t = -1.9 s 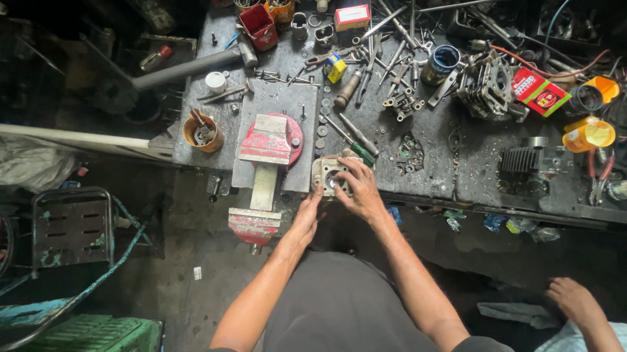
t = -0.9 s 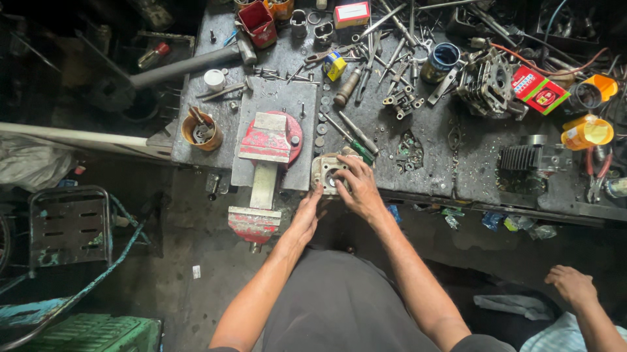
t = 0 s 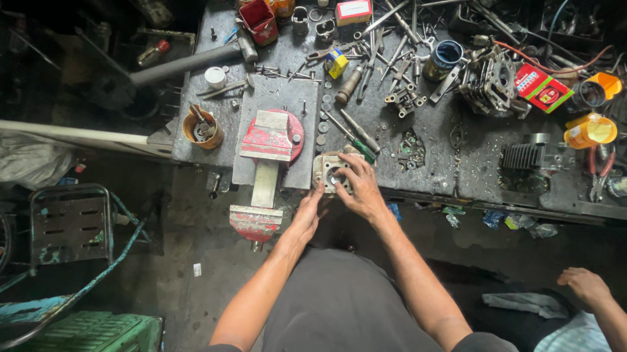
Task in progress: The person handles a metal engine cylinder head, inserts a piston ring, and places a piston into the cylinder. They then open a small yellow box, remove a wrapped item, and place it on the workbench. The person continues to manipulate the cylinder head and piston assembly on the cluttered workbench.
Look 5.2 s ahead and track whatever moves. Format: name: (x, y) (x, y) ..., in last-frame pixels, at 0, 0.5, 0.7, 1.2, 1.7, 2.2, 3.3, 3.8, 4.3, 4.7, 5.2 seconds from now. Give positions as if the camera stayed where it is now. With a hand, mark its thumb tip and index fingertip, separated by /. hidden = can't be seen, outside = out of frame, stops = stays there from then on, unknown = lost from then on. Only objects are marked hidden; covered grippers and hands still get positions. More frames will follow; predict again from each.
silver metal cylinder head: (336, 173) (336, 174) (336, 173) (335, 174) (336, 174) (341, 173) (343, 173) (339, 173) (347, 173) (355, 169) (341, 161)
steel engine valve: (335, 180) (334, 179) (334, 179) (334, 180) (334, 179) (361, 118) (285, 91) stops
steel engine valve: (304, 109) (304, 109) (304, 109) (304, 109) (304, 109) (304, 109) (304, 109) (345, 112) (379, 155) (375, 192) (362, 190)
left hand: (320, 184)/(326, 181) (320, 184)/(325, 181) (320, 184)/(326, 180) (320, 184)/(324, 181) (320, 186)/(327, 182) (322, 188)/(325, 184) (324, 188)/(329, 186) (330, 187)/(336, 185) (342, 182)/(332, 172) (357, 141)/(345, 131) (344, 172)/(319, 147)
right hand: (337, 187)/(338, 176) (337, 186)/(338, 175) (337, 186)/(338, 175) (337, 186)/(338, 175) (333, 186)/(339, 169) (361, 121)/(363, 100) (293, 97)/(302, 93) (352, 104)/(345, 109) (379, 149)/(370, 157) (366, 191)/(362, 187) (361, 189)/(354, 183)

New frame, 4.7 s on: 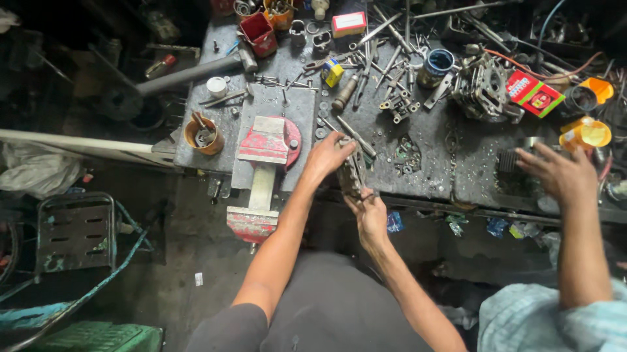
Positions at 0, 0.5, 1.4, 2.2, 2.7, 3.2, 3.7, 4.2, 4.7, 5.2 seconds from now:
silver metal cylinder head: (352, 173) (339, 165) (345, 170) (345, 176) stops
steel engine valve: (372, 196) (359, 194) (381, 174) (387, 184) (362, 174) (350, 176) (344, 178) stops
left hand: (354, 146)/(342, 137) (341, 176)/(317, 153) (338, 180)/(318, 157) (336, 189)/(337, 187) (341, 195)/(338, 185) (337, 195)/(334, 188) stops
right hand: (364, 195)/(359, 191) (358, 193)/(352, 187) (391, 173)/(378, 175) (389, 180)/(390, 174) (364, 171)/(370, 168) (351, 176)/(356, 174) (342, 182)/(350, 180) (355, 190)/(351, 180) (351, 198)/(345, 183) (350, 197)/(347, 181)

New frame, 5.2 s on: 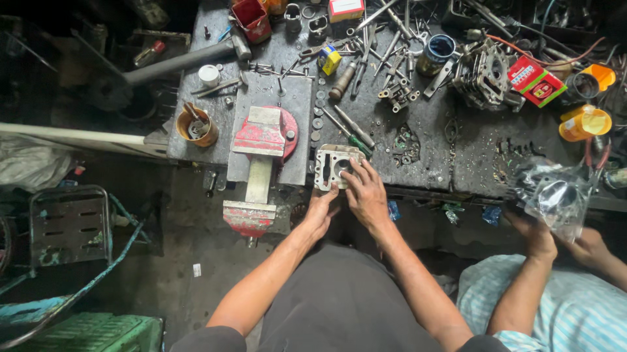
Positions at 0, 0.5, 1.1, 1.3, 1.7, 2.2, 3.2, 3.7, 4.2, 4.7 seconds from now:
steel engine valve: (344, 173) (343, 172) (342, 171) (342, 171) (339, 174) (340, 173) (341, 173) (343, 172) (443, 119) (349, 167)
right hand: (349, 189)/(345, 172) (344, 189)/(345, 170) (345, 186)/(343, 170) (344, 181)/(343, 169) (345, 181)/(344, 171) (344, 178)/(345, 170) (344, 178)/(345, 170) (345, 178)/(348, 168) (455, 121)/(450, 112) (353, 164)/(359, 161)

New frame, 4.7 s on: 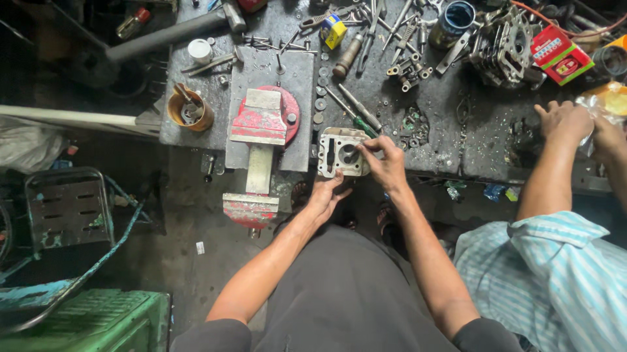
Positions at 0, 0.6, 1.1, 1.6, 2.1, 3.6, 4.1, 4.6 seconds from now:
steel engine valve: (356, 151) (352, 154) (348, 154) stops
right hand: (359, 148)/(366, 144) (355, 166)/(355, 152) (353, 170)/(352, 154) (351, 168)/(350, 155) (352, 165)/(350, 154) stops

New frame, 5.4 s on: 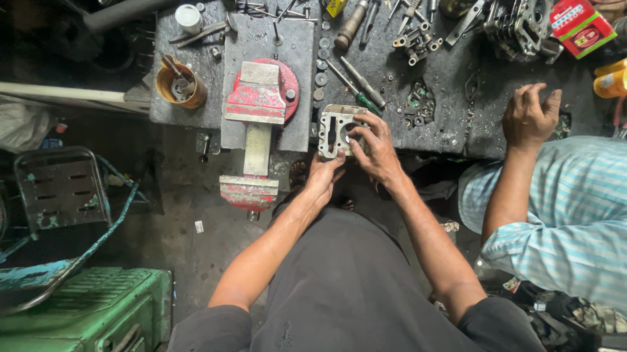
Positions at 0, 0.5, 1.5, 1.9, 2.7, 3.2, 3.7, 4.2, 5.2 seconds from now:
steel engine valve: (349, 138) (349, 139) (402, 92) (359, 129) (357, 135) (353, 132) (350, 138) stops
right hand: (352, 144)/(353, 135) (352, 144)/(354, 136) (415, 85)/(415, 77) (368, 126)/(376, 120) (358, 136)/(364, 133) (356, 138)/(361, 134) (350, 151)/(353, 136) (346, 155)/(348, 138) (348, 142)/(355, 128)

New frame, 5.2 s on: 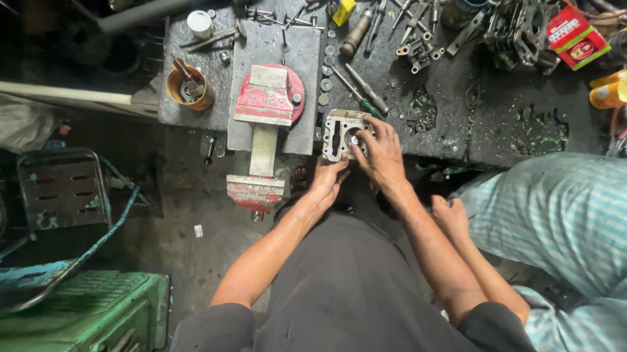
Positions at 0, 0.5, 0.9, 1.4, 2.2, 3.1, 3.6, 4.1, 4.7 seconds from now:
silver metal cylinder head: (348, 136) (351, 135) (348, 136) (346, 140) (344, 138) (349, 133) (356, 129) stops
steel engine valve: (354, 140) (396, 105) (363, 131) (360, 135) (355, 142) (355, 137) hidden hidden hidden
left hand: (348, 156)/(340, 148) (348, 157)/(339, 148) (347, 156)/(339, 148) (347, 159)/(342, 150) (350, 156)/(347, 150) (349, 150)/(346, 146) (353, 150)/(352, 140) (352, 146)/(353, 140) (355, 139)/(351, 135)
right hand: (352, 146)/(359, 132) (402, 99)/(404, 85) (375, 126)/(383, 124) (367, 139)/(369, 126) (354, 152)/(356, 143) (355, 151)/(357, 138) (363, 145)/(364, 135) (364, 141)/(365, 130) (367, 137)/(370, 128)

